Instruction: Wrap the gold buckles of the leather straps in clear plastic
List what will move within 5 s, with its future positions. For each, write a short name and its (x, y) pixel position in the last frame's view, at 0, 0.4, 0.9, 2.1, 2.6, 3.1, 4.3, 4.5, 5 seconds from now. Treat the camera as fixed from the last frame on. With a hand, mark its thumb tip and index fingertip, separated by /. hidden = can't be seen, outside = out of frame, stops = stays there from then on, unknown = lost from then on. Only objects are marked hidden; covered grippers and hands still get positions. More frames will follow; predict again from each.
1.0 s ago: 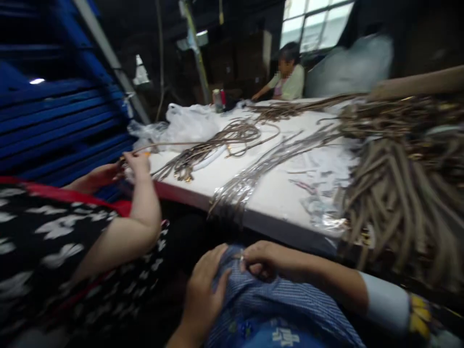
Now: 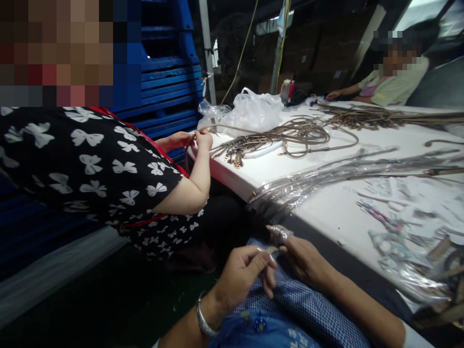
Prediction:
plastic-sleeved taupe leather strap with gold clasps: (277, 238) (273, 258) (307, 209) (283, 244) (282, 230) (278, 253) (317, 224) (307, 224) (289, 247)
left hand: (269, 251)/(276, 269) (250, 241)/(254, 231) (281, 261)/(289, 270) (264, 240)/(271, 243) (283, 259)/(286, 272) (264, 255)/(265, 238) (286, 254)/(294, 257) (290, 255)/(298, 272) (283, 255)/(293, 277)
right hand: (281, 251)/(270, 236) (277, 256)/(276, 275) (310, 217)/(295, 196) (297, 252)/(275, 250) (284, 241)/(270, 223) (281, 261)/(287, 270) (322, 238)/(302, 217) (299, 238)/(289, 225) (294, 267)/(278, 240)

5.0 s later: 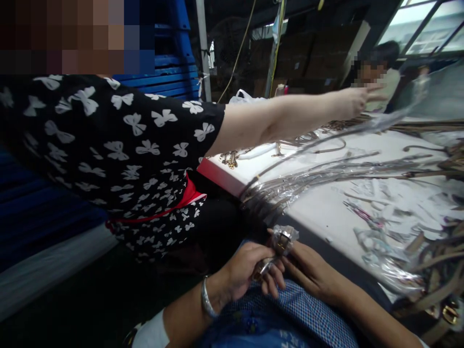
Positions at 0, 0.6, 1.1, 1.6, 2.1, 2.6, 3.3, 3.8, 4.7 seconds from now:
plastic-sleeved taupe leather strap with gold clasps: (281, 244) (293, 235) (297, 238) (309, 239) (332, 216) (330, 188) (328, 195) (339, 189) (336, 208)
small white paper strip: hidden hidden hidden hidden hidden hidden (427, 184) (355, 203) (345, 235)
left hand: (275, 252)/(284, 272) (282, 248)/(287, 236) (287, 247)/(294, 243) (302, 251)/(302, 248) (329, 225)/(319, 222) (332, 193)/(325, 192) (316, 175)/(314, 180) (342, 188)/(333, 194) (332, 213)/(327, 197)
right hand: (285, 263)/(271, 237) (288, 245)/(283, 225) (293, 250)/(285, 227) (309, 256)/(300, 227) (334, 223)/(317, 207) (404, 187)/(400, 185) (430, 179)/(418, 182) (364, 210)/(359, 220) (342, 208)/(332, 215)

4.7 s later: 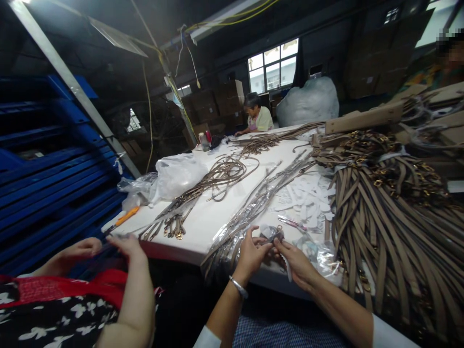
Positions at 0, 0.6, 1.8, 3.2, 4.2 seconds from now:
small white paper strip: (286, 263) (287, 262) (277, 242) (276, 238) (279, 246)
left hand: (271, 243)/(264, 228) (275, 256)/(282, 248) (272, 242)/(275, 236) (272, 232)/(274, 233) (272, 238)/(270, 225)
right hand: (272, 239)/(272, 246) (290, 263)/(290, 260) (277, 241)/(278, 249) (279, 244)/(281, 249) (276, 238)/(269, 224)

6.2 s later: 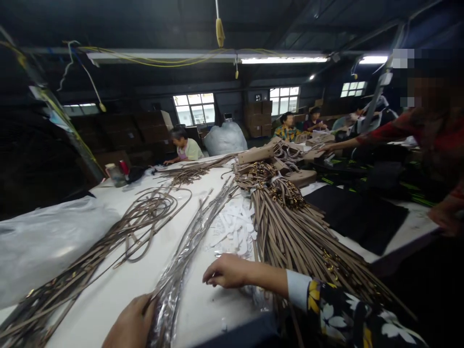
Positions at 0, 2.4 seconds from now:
plastic-sleeved taupe leather strap with gold clasps: (165, 282) outside
left hand: (158, 292)/(156, 293) outside
right hand: (213, 282)/(205, 281) outside

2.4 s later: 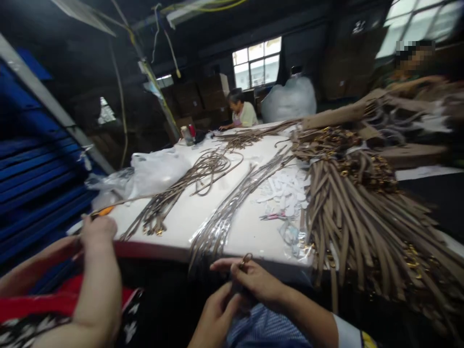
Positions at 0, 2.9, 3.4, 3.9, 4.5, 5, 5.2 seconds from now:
plastic-sleeved taupe leather strap with gold clasps: (242, 276) (209, 266) (208, 291) (207, 315) (199, 294) (199, 317) (202, 340)
right hand: (230, 265)/(215, 267) (203, 285)/(195, 274) unknown

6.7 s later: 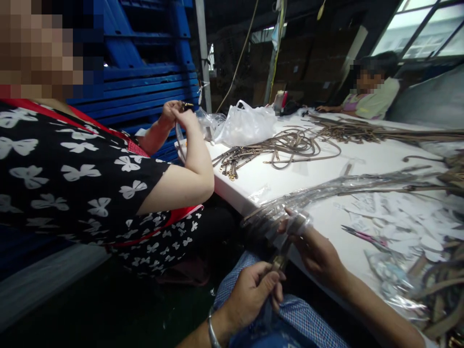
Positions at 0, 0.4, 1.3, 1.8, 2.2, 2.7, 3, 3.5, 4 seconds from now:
plastic-sleeved taupe leather strap with gold clasps: (293, 231) (277, 248) (301, 227) (292, 240) (303, 240) (316, 247) (322, 250) (325, 249) (349, 228)
left hand: (276, 269)/(283, 279) (258, 245)/(270, 271) (291, 255)/(299, 263) (284, 252)/(297, 265) (302, 260)/(309, 269) (305, 252)/(310, 237) (309, 256)/(323, 244) (320, 256)/(316, 246) (355, 235)/(343, 230)
right hand: (293, 236)/(281, 219) (280, 262)/(277, 263) (314, 231)/(295, 219) (295, 250)/(282, 229) (297, 247)/(288, 230) (310, 256)/(299, 230) (318, 264)/(309, 238) (327, 259)/(312, 233) (389, 262)/(372, 242)

